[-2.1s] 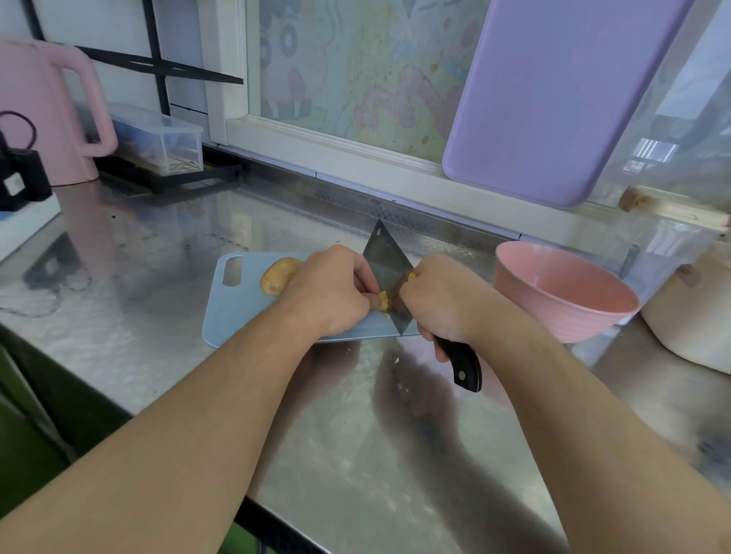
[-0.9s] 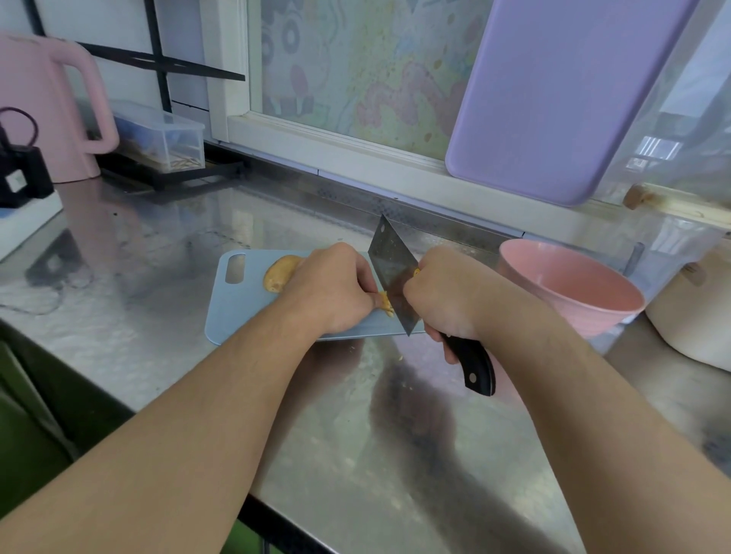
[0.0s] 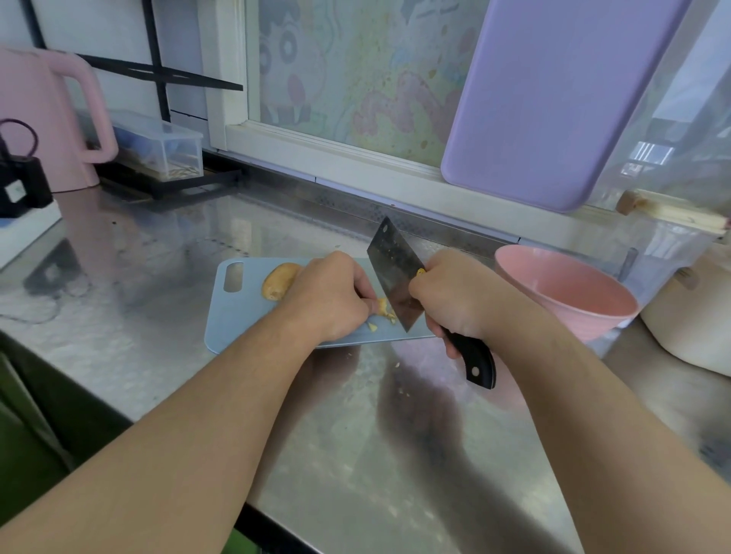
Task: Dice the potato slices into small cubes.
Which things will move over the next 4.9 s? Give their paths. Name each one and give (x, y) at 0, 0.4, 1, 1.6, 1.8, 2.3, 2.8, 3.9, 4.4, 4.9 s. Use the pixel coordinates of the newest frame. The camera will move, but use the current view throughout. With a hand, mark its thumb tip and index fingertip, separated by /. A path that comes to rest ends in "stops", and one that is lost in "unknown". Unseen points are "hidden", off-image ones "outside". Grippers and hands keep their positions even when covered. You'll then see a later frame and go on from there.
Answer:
black-handled cleaver: (405, 283) (402, 284) (401, 293) (397, 291) (406, 278) (397, 288) (395, 289) (391, 297) (426, 275) (443, 270)
left hand: (375, 302)/(375, 305) (374, 303)/(373, 305) (376, 300)/(374, 305) (372, 301)/(375, 305) (372, 301)/(373, 304) (371, 301)/(371, 306) (368, 300)/(369, 309) (368, 303)/(372, 310) (369, 305)/(381, 302) (378, 304)/(390, 304)
right hand: (438, 304)/(431, 324) (439, 304)/(432, 315) (431, 310)/(428, 331) (414, 294)/(415, 310) (440, 299)/(433, 318) (431, 307)/(424, 317) (428, 305)/(419, 319) (406, 298)/(408, 312) (453, 294)/(441, 299) (463, 289)/(458, 291)

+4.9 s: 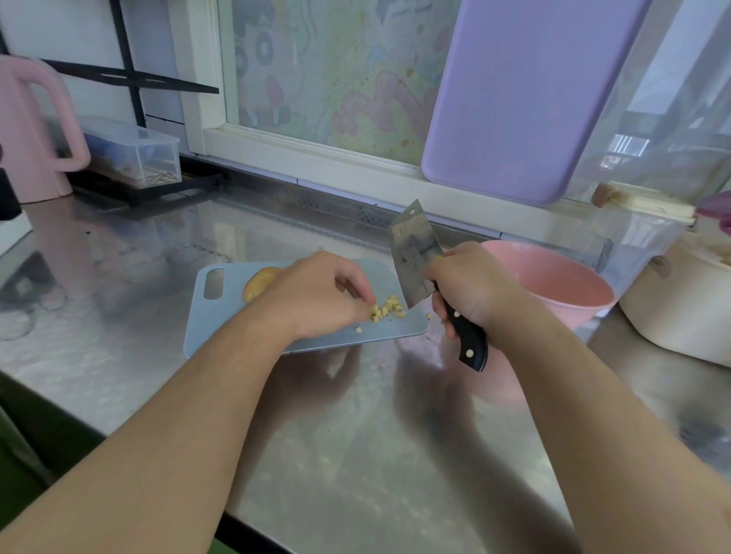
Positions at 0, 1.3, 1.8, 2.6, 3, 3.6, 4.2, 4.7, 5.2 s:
black-handled cleaver: (424, 268) (380, 295) (394, 286) (396, 289) (395, 290) (399, 287) (414, 274) (435, 259) (403, 286)
left hand: (361, 305)/(373, 304) (360, 263)/(371, 290) (382, 258)/(389, 281) (357, 250)/(372, 277) (359, 244)/(384, 267) (392, 259)/(418, 282) (394, 216)/(407, 216) (394, 275)/(404, 276) (387, 270)/(413, 268)
right hand: (444, 287)/(438, 289) (412, 309)/(408, 295) (407, 296)/(409, 274) (430, 307)/(434, 295) (433, 309)/(441, 298) (425, 306)/(432, 295) (430, 294)/(444, 287) (456, 283)/(458, 292) (423, 305)/(419, 296)

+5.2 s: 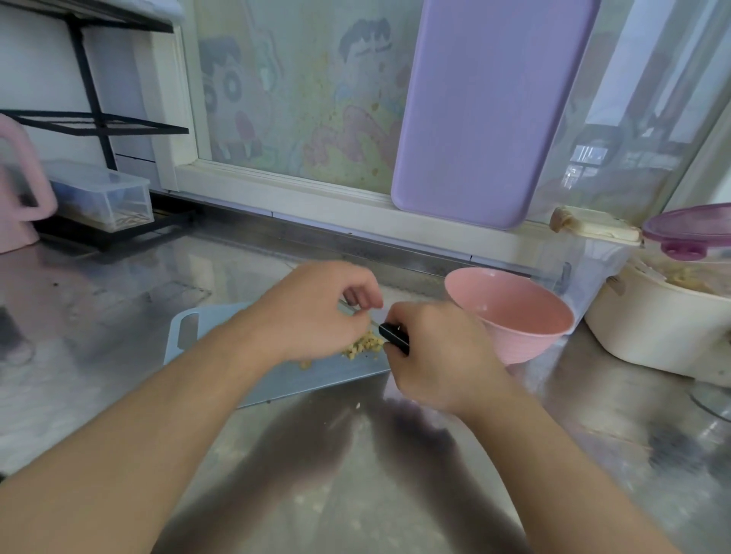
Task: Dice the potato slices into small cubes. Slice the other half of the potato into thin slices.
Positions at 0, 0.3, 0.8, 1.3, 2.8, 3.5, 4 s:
black-handled cleaver: (375, 326) (366, 331) (372, 327) (413, 287) (387, 316) (376, 303) (370, 300)
wedge of potato slices: (305, 363) (305, 363) (305, 363) hidden (293, 343) (288, 349) (295, 358)
left hand: (357, 313)/(382, 310) (358, 330)/(379, 339) (358, 335)/(378, 335) (368, 327)/(381, 324) (312, 329)/(317, 319) (307, 352)/(310, 316) (307, 358)/(315, 336)
right hand: (395, 343)/(391, 334) (393, 351)/(386, 348) (393, 344)/(386, 330) (436, 310)/(442, 329) (417, 346)/(407, 347) (401, 328)/(395, 338) (395, 322)/(389, 337)

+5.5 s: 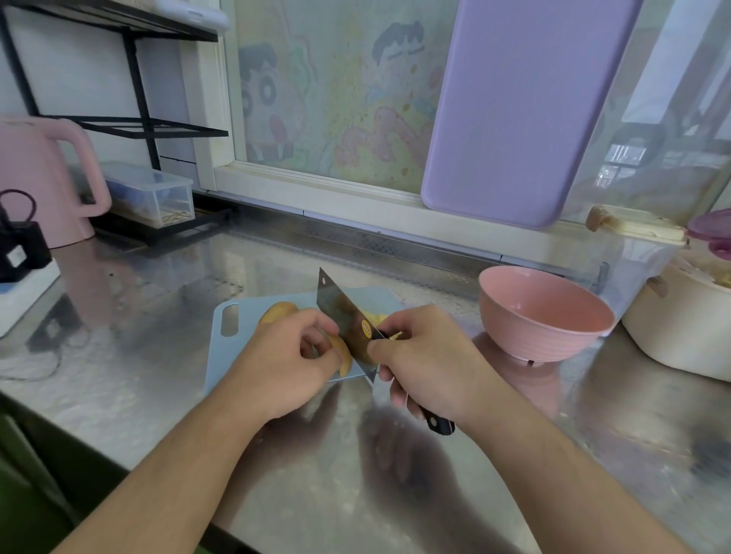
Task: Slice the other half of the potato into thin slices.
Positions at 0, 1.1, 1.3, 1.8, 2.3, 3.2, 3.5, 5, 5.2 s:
left hand: (337, 352)/(341, 336) (342, 350)/(338, 347) (341, 349)/(337, 348) (340, 351)/(334, 351) (339, 349)/(335, 351) (340, 351)/(341, 341) (331, 341)/(337, 342) (332, 344)/(333, 352) (330, 347)/(331, 354)
right hand: (385, 350)/(374, 362) (381, 327)/(378, 362) (386, 329)/(383, 360) (391, 336)/(389, 365) (380, 339)/(384, 372) (376, 335)/(370, 362) (382, 322)/(379, 356) (386, 349)/(373, 365) (376, 346)/(367, 361)

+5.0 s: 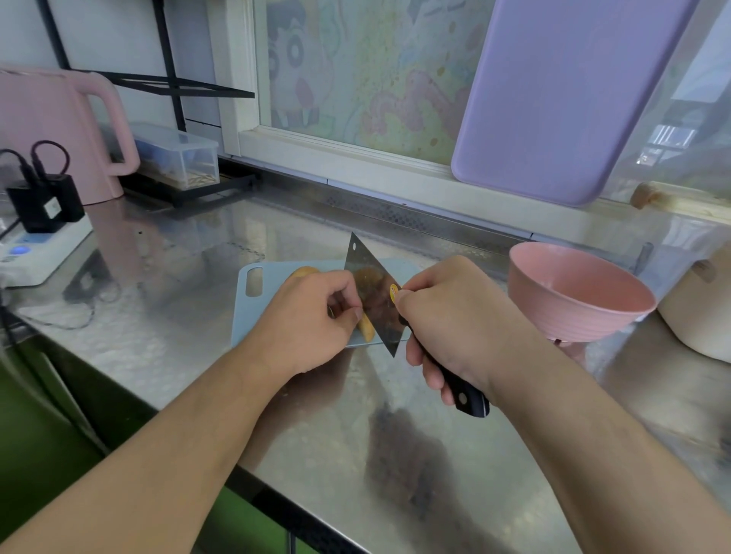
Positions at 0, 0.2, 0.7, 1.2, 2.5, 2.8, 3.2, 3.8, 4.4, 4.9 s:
black-handled cleaver: (382, 298) (376, 296) (370, 291) (387, 294) (384, 297) (402, 284) (409, 277) (410, 276) (400, 295) (393, 300)
wedge of potato slices: (364, 326) (364, 326) (366, 327) (366, 327) (365, 326) (366, 323) (363, 318) (353, 314) stops
left hand: (356, 309)/(357, 317) (354, 313)/(355, 319) (361, 318)/(358, 321) (362, 319)/(362, 316) (347, 312)/(360, 308) (348, 310)/(360, 305) (388, 330)/(378, 302) (365, 318)/(364, 290) (363, 317)/(369, 306) (365, 324)/(372, 303)
right hand: (414, 314)/(400, 330) (403, 311)/(392, 326) (394, 311)/(381, 327) (412, 295)/(405, 324) (396, 314)/(419, 343) (414, 294)/(427, 322) (417, 292)/(441, 331) (419, 305)/(434, 335) (428, 317)/(419, 332) (419, 325)/(415, 338)

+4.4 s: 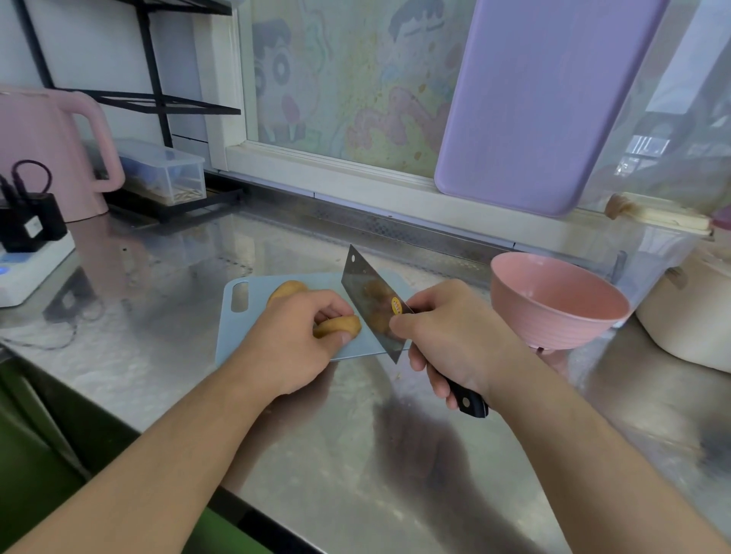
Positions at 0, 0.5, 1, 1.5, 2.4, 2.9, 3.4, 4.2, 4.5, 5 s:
black-handled cleaver: (383, 308) (376, 313) (380, 310) (383, 306) (372, 303) (376, 313) (372, 293) (364, 309) (371, 299) (371, 311)
left hand: (348, 330)/(354, 319) (350, 337)/(357, 316) (350, 332)/(356, 316) (352, 324)/(352, 320) (352, 327)/(349, 323) (354, 327)/(349, 323) (353, 327)/(349, 323) (351, 327)/(347, 325) (353, 326)/(345, 323) (350, 325)/(340, 328)
right hand: (411, 330)/(402, 345) (402, 337)/(399, 350) (406, 332)/(402, 348) (406, 313)/(408, 343) (389, 308)/(390, 335) (400, 322)/(399, 348) (393, 300)/(398, 332) (382, 316)/(381, 338) (393, 303)/(400, 340) (393, 315)/(394, 344)

